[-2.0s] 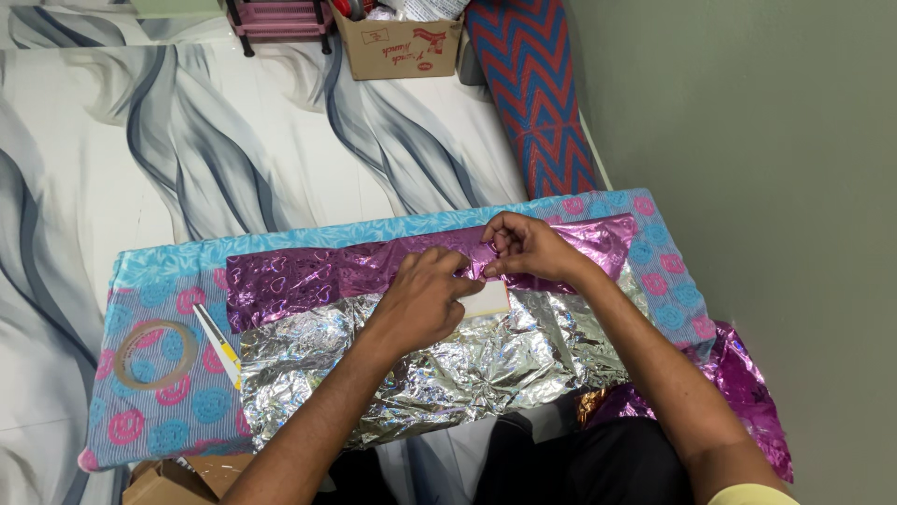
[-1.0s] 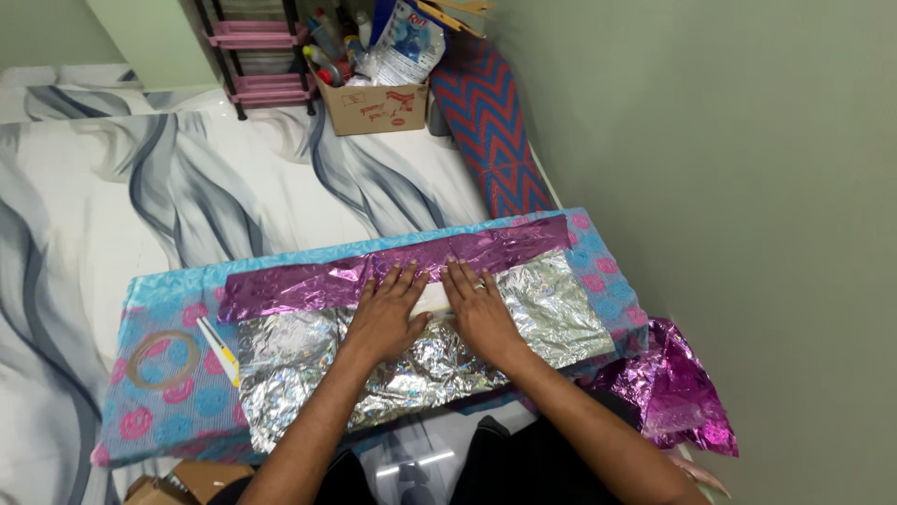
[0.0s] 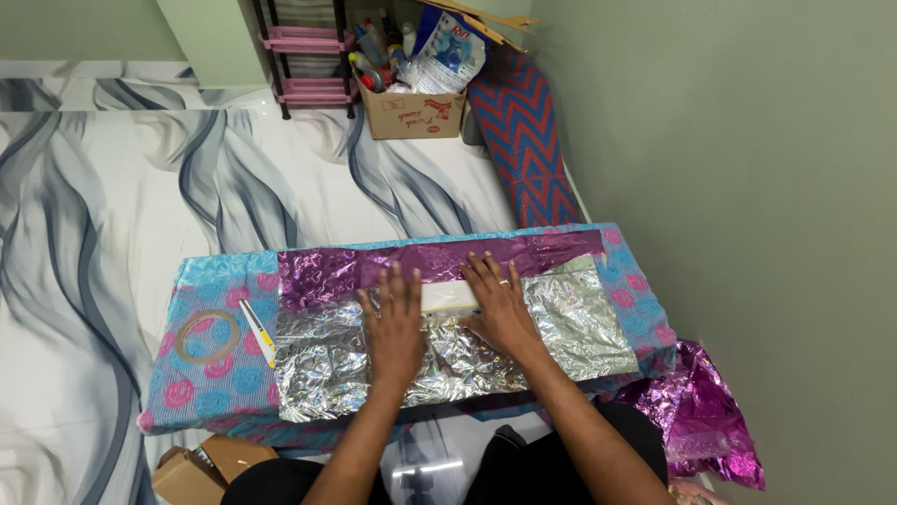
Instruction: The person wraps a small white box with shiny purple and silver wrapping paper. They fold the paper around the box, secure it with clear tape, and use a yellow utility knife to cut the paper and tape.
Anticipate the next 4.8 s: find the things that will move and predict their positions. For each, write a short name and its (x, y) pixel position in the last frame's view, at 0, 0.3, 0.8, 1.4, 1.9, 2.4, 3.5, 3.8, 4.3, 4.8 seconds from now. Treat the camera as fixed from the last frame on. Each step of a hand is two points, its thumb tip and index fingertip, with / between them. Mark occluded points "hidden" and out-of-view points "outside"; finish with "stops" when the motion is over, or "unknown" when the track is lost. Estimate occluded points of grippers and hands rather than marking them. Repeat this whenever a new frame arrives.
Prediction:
small white box: (446, 297) (439, 299) (438, 297) (426, 294) (425, 295) (429, 297) (429, 300) (440, 301) (434, 300) (457, 299)
left hand: (423, 334)/(413, 270) (461, 391)/(446, 330) (480, 446)/(462, 371) (430, 318)/(423, 268) (421, 310)/(421, 277) (421, 311)/(422, 276) (421, 314)/(419, 283) (413, 329)/(419, 284) (424, 328)/(418, 258) (440, 327)/(442, 270)
right hand: (462, 325)/(463, 264) (449, 326)/(446, 270) (448, 323)/(448, 262) (442, 304)/(438, 288) (435, 296)/(435, 287) (432, 288)/(434, 276) (442, 301)/(438, 293) (437, 274)/(431, 267) (453, 288)/(437, 249) (471, 247)/(491, 197)

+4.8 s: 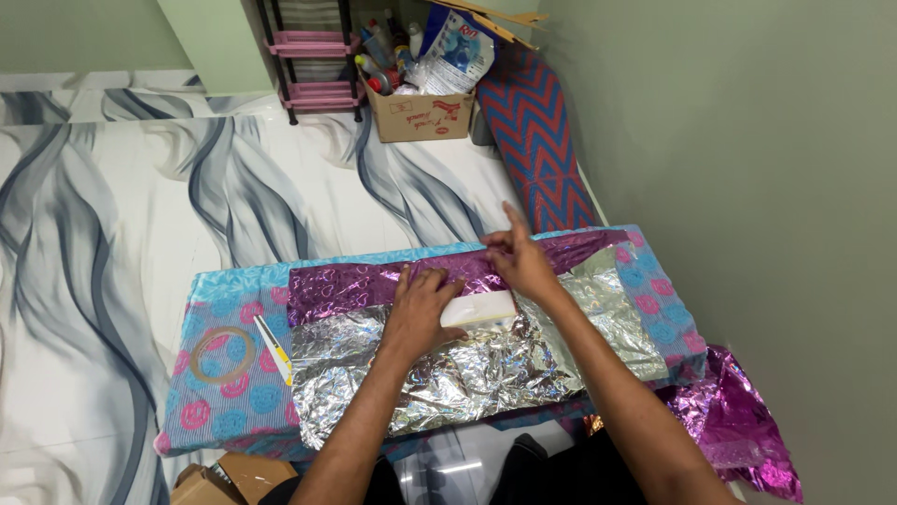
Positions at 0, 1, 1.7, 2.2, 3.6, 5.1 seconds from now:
left hand: (461, 338)/(460, 279) (463, 333)/(465, 288) (464, 334)/(464, 297) (466, 337)/(464, 299) stops
right hand: (490, 252)/(510, 199) (473, 298)/(498, 212) (492, 285)/(478, 282) (481, 295)/(473, 286) (479, 311)/(473, 291) (474, 297)/(471, 287)

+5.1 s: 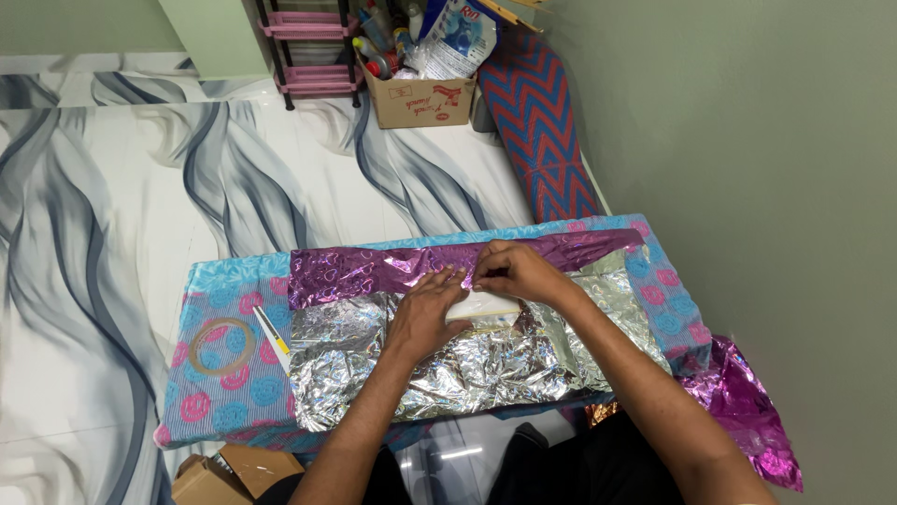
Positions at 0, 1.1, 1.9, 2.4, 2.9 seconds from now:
left hand: (470, 331)/(464, 295) (468, 327)/(464, 295) (451, 322)/(448, 269) (447, 332)/(450, 281) (449, 332)/(450, 282)
right hand: (479, 289)/(476, 280) (472, 279)/(480, 256) (480, 288)/(486, 251) (497, 307)/(495, 286) (489, 305)/(483, 287)

